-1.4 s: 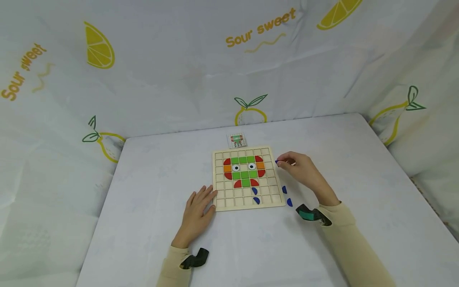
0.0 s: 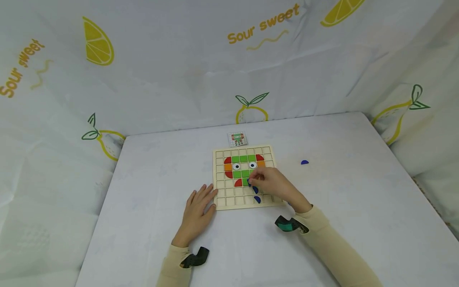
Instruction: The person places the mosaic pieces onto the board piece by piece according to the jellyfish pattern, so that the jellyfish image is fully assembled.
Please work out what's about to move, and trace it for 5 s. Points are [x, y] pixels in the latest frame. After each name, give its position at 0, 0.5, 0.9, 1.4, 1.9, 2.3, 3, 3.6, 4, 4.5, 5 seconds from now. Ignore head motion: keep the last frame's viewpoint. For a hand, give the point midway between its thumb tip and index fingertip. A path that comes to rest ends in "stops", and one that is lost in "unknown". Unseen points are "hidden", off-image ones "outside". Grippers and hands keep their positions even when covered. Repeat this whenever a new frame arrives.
blue semicircle mosaic piece: [305, 162] [305, 162] [305, 162] [305, 162] [305, 162] [305, 162] [305, 162] [304, 164] [302, 164] [300, 167] [288, 169]
right hand: [255, 183] [253, 189] [253, 191] [253, 191] [260, 178] [282, 170] [309, 163] [309, 167] [307, 166] [305, 169] [293, 172]

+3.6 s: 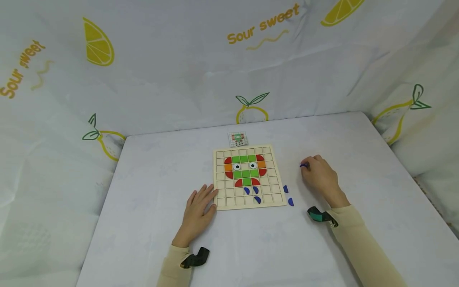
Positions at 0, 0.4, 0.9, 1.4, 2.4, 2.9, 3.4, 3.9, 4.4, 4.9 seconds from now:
blue semicircle mosaic piece: [304, 164] [302, 165] [300, 167] [288, 169] [255, 183] [248, 190] [247, 194] [249, 197] stops
right hand: [309, 167] [308, 166] [306, 169] [293, 172] [260, 186] [252, 193] [250, 197] [251, 200] [253, 195] [260, 197]

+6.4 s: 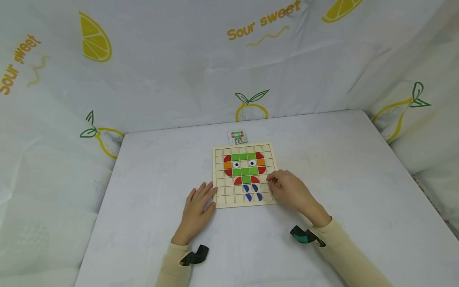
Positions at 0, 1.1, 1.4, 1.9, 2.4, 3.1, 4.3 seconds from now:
blue semicircle mosaic piece: [285, 186] [285, 186] [285, 186] [285, 186] [287, 187] [284, 174] [245, 178]
right hand: [274, 185] [294, 184] [291, 185] [290, 187] [294, 190] [289, 175] [250, 177]

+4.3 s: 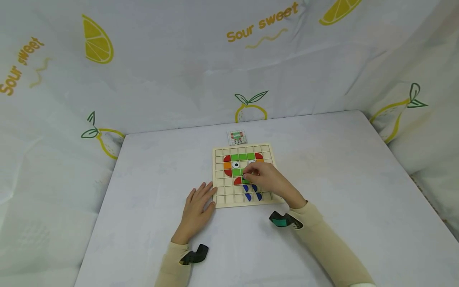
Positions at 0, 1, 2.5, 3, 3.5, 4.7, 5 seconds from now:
blue semicircle mosaic piece: [245, 178] [240, 190] stops
blue semicircle mosaic piece: [289, 199] [289, 199] [289, 199] [289, 199] [289, 200] [284, 178] [283, 172]
right hand: [249, 177] [243, 189] [257, 176] [284, 181] [294, 192] [292, 179] [288, 174]

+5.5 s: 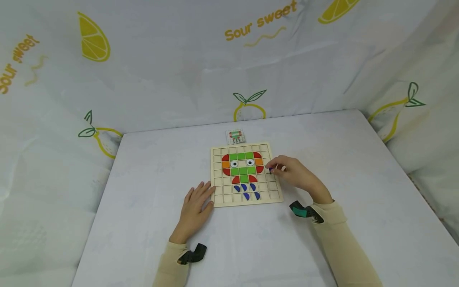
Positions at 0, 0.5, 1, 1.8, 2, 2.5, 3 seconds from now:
blue semicircle mosaic piece: [270, 171] [259, 177] [247, 187] [236, 195] stops
right hand: [275, 171] [264, 179] [250, 189] [241, 198] [240, 200] [240, 196] [243, 192]

